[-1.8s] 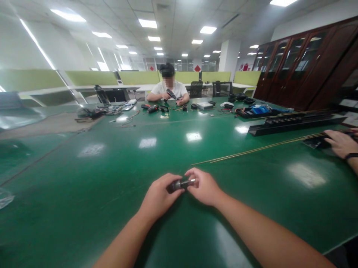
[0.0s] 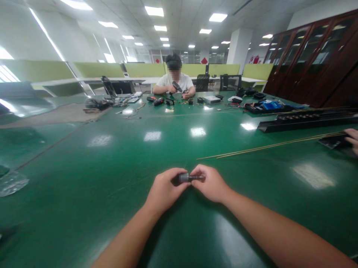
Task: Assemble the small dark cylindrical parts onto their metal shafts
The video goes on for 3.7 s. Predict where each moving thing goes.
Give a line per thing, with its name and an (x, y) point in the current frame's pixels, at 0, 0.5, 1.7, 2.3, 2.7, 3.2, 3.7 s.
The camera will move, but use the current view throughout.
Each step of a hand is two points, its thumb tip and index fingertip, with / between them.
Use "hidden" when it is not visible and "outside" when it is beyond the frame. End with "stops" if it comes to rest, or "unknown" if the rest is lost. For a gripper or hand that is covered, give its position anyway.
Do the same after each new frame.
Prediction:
metal cylinder with dark shaft: (184, 178) (184, 177) (182, 175) (181, 174) stops
left hand: (188, 183)/(187, 175) (187, 181)/(187, 173) (186, 179)/(185, 171) (185, 178)/(184, 170) (185, 178)/(183, 169) stops
right hand: (193, 181)/(191, 178) (192, 181)/(192, 177) (191, 177)/(191, 175) (192, 175)/(192, 176) stops

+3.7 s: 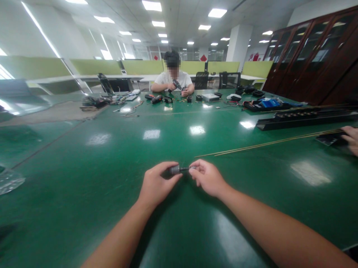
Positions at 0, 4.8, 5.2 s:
right hand: (190, 171)/(190, 169) (176, 200)/(179, 198) (189, 175)/(187, 176)

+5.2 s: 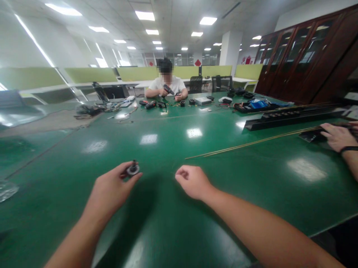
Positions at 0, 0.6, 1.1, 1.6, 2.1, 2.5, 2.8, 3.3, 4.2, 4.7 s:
metal cylinder with dark shaft: (133, 169) (172, 176) (173, 175) (173, 175) (173, 175) (173, 176) (173, 176) (172, 176) (170, 174) (168, 172)
left hand: (138, 174)/(135, 167) (170, 178)/(175, 170) (172, 180)/(174, 173) (174, 180)/(175, 171) (175, 180)/(176, 172) (176, 180)/(176, 172) (175, 180)/(176, 172) (175, 180)/(175, 172) (173, 178)/(173, 170) (172, 177)/(171, 168)
right hand: (177, 177)/(176, 178) (179, 181)/(177, 169) (183, 179)/(178, 171) (180, 179)/(176, 173) (179, 179)/(178, 175) (179, 180)/(179, 176) (179, 180)/(180, 176) (179, 180)/(179, 176) (176, 176)/(177, 173) (177, 174)/(178, 172)

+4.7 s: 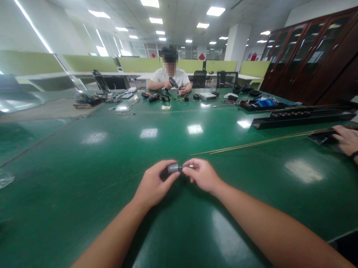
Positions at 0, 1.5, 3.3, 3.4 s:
metal cylinder with dark shaft: (174, 168) (156, 157) hidden hidden
left hand: (178, 173)/(176, 164) (164, 160)/(154, 152) unknown
right hand: (183, 170)/(183, 168) (195, 152)/(195, 168) (171, 192)/(176, 189) (170, 203)/(175, 195)

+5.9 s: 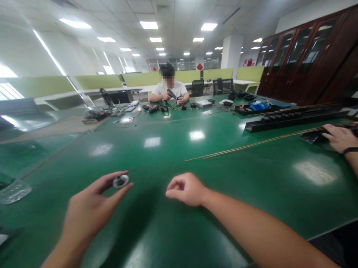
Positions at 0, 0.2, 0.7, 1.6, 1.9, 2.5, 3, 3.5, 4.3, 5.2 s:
metal cylinder with dark shaft: hidden (168, 169) (168, 178) (169, 178) (169, 178) (167, 179) (167, 179) (167, 179) (164, 177) (162, 176)
right hand: (166, 195)/(168, 193) (176, 182)/(177, 176) (179, 184)/(177, 168) (178, 181)/(173, 177) (177, 181)/(173, 177) (175, 180)/(174, 179) (175, 181)/(174, 179) (174, 180)/(174, 179) (175, 178)/(176, 178) (176, 176)/(177, 176)

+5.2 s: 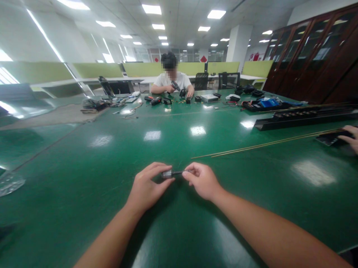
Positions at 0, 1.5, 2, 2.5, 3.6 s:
right hand: (184, 174)/(184, 174) (177, 187)/(178, 184) (177, 187)/(178, 184) (174, 194)/(174, 190) (168, 206)/(173, 200)

